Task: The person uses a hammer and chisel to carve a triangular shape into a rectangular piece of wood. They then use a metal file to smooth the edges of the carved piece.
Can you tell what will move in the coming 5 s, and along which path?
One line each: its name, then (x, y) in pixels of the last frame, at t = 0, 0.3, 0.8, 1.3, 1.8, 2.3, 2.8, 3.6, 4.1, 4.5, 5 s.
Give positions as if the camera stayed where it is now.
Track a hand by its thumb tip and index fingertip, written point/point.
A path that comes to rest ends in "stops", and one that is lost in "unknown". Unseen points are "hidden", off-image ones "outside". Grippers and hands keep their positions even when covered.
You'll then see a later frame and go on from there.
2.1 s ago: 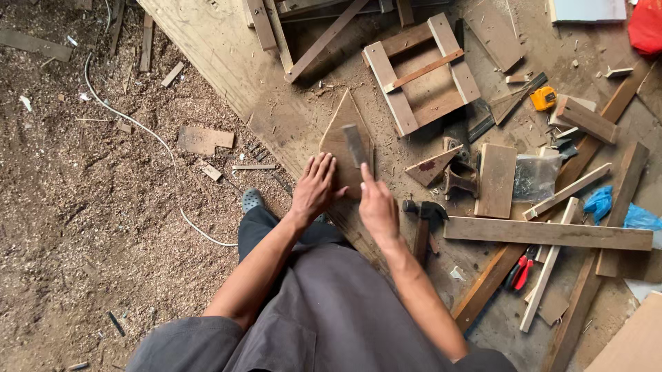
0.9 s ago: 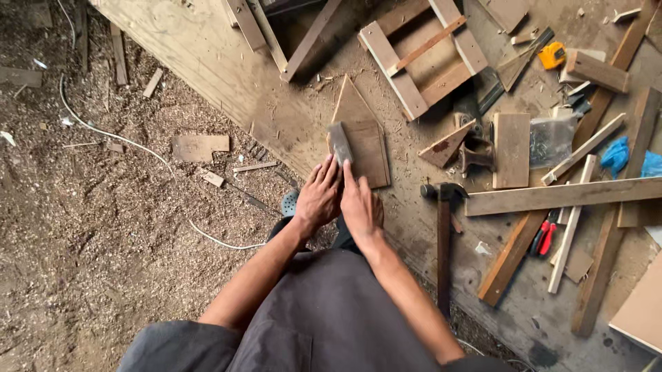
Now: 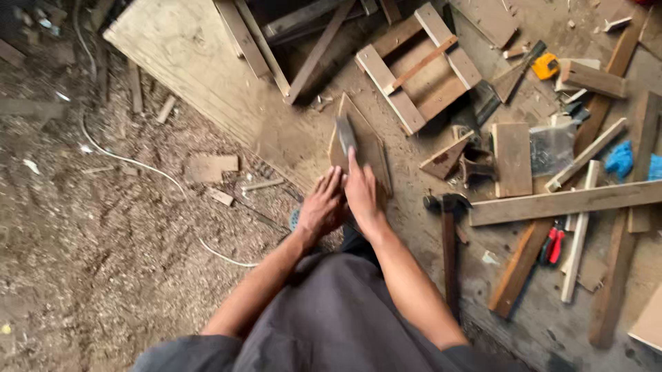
flat metal file: (348, 138) (349, 136) (351, 141) (350, 126) (356, 144) (350, 130) (351, 106) (348, 114) (348, 152) (348, 170) (338, 164)
left hand: (349, 204)/(345, 173) (344, 203)/(342, 172) (348, 197)/(344, 171) (347, 202)/(344, 187) (356, 192)/(341, 163) (355, 191)/(340, 163) (352, 188)/(343, 162) (353, 193)/(344, 167) (338, 201)/(343, 174) (342, 203)/(343, 180) (339, 195)/(341, 172)
right hand: (351, 174)/(353, 145) (352, 172)/(350, 146) (354, 169)/(356, 142) (358, 170)/(358, 149) (362, 157)/(359, 137) (359, 155)/(357, 135) (359, 150)/(358, 128) (354, 157)/(356, 133) (351, 182)/(354, 161) (350, 186)/(349, 168) (341, 187)/(342, 166)

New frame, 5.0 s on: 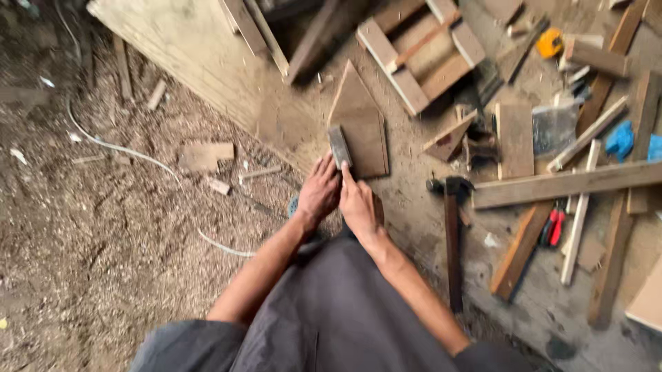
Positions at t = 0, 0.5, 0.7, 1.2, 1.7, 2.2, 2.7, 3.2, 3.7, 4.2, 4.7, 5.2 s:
flat metal file: (340, 150) (343, 133) (344, 125) (343, 138) (344, 126) (355, 100) (355, 128) (369, 166) (378, 162) (356, 118) (354, 118) (361, 121)
pointed flat wooden board: (358, 125) (361, 132) (361, 130) (359, 136) (357, 130) (355, 130) (359, 131) (349, 150) (346, 148) (343, 140) (342, 138) (345, 143)
left hand: (339, 182)/(342, 159) (340, 200)/(343, 171) (341, 193)/(345, 164) (339, 191)/(344, 163) (339, 189)/(343, 162) (338, 197)/(343, 172) (343, 186)/(343, 160) (349, 166)/(335, 139) (349, 171)/(334, 143) (348, 167)/(331, 141) (351, 164)/(333, 137) (353, 170)/(336, 142)
right hand: (343, 173)/(343, 152) (343, 170)/(344, 152) (345, 161)/(347, 143) (345, 157)/(348, 137) (346, 149)/(350, 128) (349, 148)/(354, 128) (355, 157)/(359, 139) (375, 201)/(378, 180) (386, 187)/(385, 166) (366, 152)/(363, 132) (358, 139)/(357, 118) (363, 150)/(367, 133)

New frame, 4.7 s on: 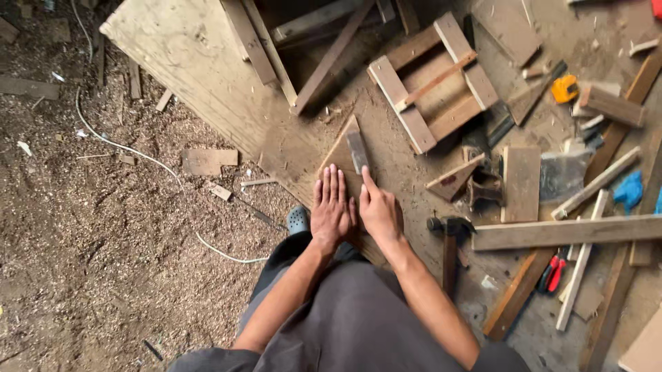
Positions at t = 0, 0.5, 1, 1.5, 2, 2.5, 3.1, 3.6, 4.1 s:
flat metal file: (359, 155) (366, 160) (410, 182) (414, 193) (415, 183) (394, 190) (372, 210) (372, 205) (369, 211)
pointed flat wooden board: (345, 170) (348, 176) (354, 193) (356, 185) (362, 181) (337, 183) (339, 181) stops
left hand: (352, 198)/(337, 169) (354, 204)/(339, 174) (329, 245)/(349, 207) (336, 229)/(349, 208) (341, 228)/(349, 207) (316, 209)/(302, 225) (342, 198)/(334, 170) (345, 190)/(339, 162) (346, 188)/(340, 160)
right hand: (362, 178)/(362, 155) (366, 190)/(371, 172) (399, 210)/(413, 193) (403, 216)/(418, 200) (402, 214)/(415, 197) (387, 217)/(401, 199) (373, 241)/(380, 221) (371, 238)/(377, 219) (371, 235)/(377, 217)

